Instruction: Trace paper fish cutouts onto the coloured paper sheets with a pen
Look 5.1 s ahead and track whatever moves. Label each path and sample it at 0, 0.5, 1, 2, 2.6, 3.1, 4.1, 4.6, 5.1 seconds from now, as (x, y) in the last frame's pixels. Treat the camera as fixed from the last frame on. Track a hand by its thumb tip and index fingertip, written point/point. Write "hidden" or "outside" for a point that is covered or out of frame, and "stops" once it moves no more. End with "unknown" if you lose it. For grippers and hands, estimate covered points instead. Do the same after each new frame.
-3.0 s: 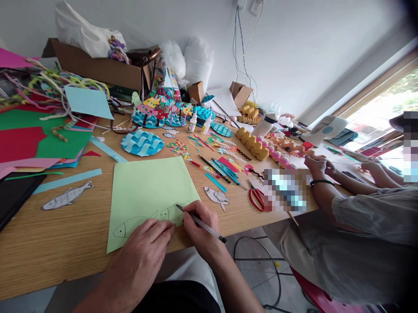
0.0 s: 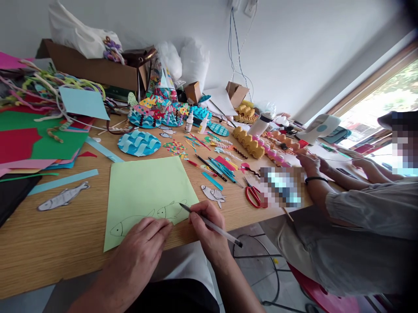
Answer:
grey pen with black ends: (210, 224) (203, 238) (201, 238) (203, 237) stops
right hand: (193, 215)/(190, 215) (186, 228)/(182, 230) (185, 229)/(180, 229) (187, 228)/(182, 229) (186, 228)/(182, 230) (187, 228)/(183, 230) stops

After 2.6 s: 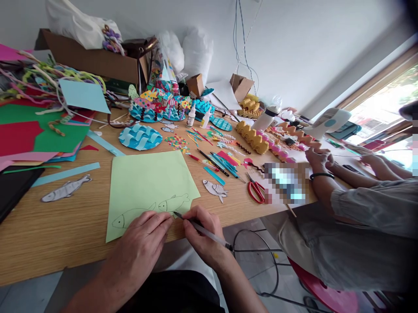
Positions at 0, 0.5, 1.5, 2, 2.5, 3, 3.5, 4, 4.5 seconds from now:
grey pen with black ends: (203, 230) (205, 231) (205, 230) (207, 230) (206, 230) (208, 226) (205, 227) (208, 227) (214, 224)
right hand: (187, 222)/(183, 223) (188, 222)/(184, 224) (188, 221)/(184, 222) (190, 221)/(186, 223) (191, 222)/(187, 223) (191, 220)/(188, 221) (189, 219)/(185, 220) (191, 220)/(188, 221) (195, 217)/(194, 219)

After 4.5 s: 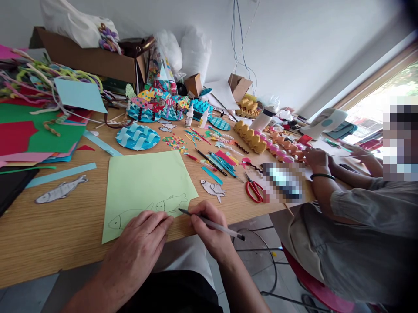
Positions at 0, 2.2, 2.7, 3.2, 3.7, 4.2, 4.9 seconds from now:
grey pen with black ends: (212, 223) (240, 211) (224, 181) (219, 182) (219, 184) hidden hidden
left hand: (161, 230)/(175, 221) (77, 203)/(97, 203) (100, 217)/(111, 208) (107, 216)/(115, 209) (117, 223)/(129, 219) (123, 230)/(134, 227) (134, 232)/(144, 233)
right hand: (193, 217)/(191, 219) (240, 193)/(229, 180) (225, 193)/(221, 180) (217, 194)/(216, 188) (216, 193)/(216, 189) (209, 193)/(211, 190) (210, 193)/(213, 191)

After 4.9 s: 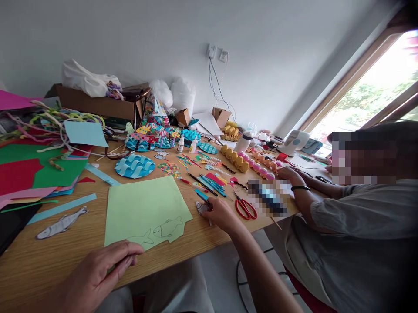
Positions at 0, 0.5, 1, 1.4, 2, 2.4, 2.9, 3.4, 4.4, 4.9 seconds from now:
black and teal markers: (203, 184) (203, 184) (203, 184) (203, 184) (201, 183) (199, 185) (196, 185) (194, 185) (199, 186) (199, 186)
left hand: (136, 256)/(146, 256) (150, 263)/(159, 267) (157, 271)/(166, 275) (153, 268)/(162, 269) (152, 267)/(162, 268) (152, 268)/(161, 269) (149, 270)/(160, 270) (147, 243)/(158, 244) (175, 180)/(179, 179) (159, 174)/(171, 176)
right hand: (204, 214)/(206, 212) (201, 214)/(203, 209) (220, 196)/(219, 196) (221, 193)/(219, 194) (210, 193)/(211, 194) (209, 196)/(209, 196) (198, 194)/(203, 193) (195, 193)/(196, 194) (211, 175)/(210, 177) (212, 175)/(211, 177)

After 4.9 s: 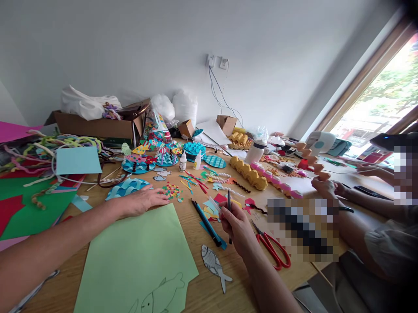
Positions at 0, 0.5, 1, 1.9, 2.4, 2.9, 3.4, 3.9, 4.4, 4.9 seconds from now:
grey pen with black ends: (229, 216) (230, 215) (208, 220) (212, 259) (211, 258) (198, 248) (185, 256) (175, 264) (166, 269) (189, 249)
light green paper sheet: (137, 263) (137, 263) (137, 263) (137, 263) (137, 263) (130, 272) (130, 271) (123, 275) (116, 270) (118, 290)
left hand: (156, 204)/(170, 204) (167, 201)/(178, 201) (170, 200)/(175, 202) (34, 288)/(58, 259) unknown
right hand: (220, 207)/(220, 207) (221, 207)/(220, 207) (209, 225)/(206, 227) (189, 244)/(188, 231) (188, 246)/(190, 234) (178, 245)/(180, 243) (165, 247)/(165, 252) (150, 253)/(156, 251) (142, 255)/(153, 257) (167, 247)/(171, 228)

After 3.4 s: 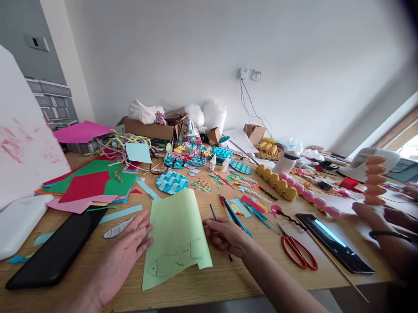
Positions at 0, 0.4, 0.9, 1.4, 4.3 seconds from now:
grey pen with black ends: (220, 231) (214, 232) (209, 232) (226, 224) (261, 283)
light green paper sheet: (175, 235) (173, 235) (171, 228) (174, 238) (272, 236)
left hand: (143, 227)/(146, 211) (147, 227)/(149, 210) (147, 231)/(149, 213) (148, 228)/(149, 212) outside/(243, 276)
right hand: (205, 221)/(204, 225) (198, 219)/(198, 222) (194, 218)/(198, 224) (211, 216)/(210, 208) (253, 289)/(254, 304)

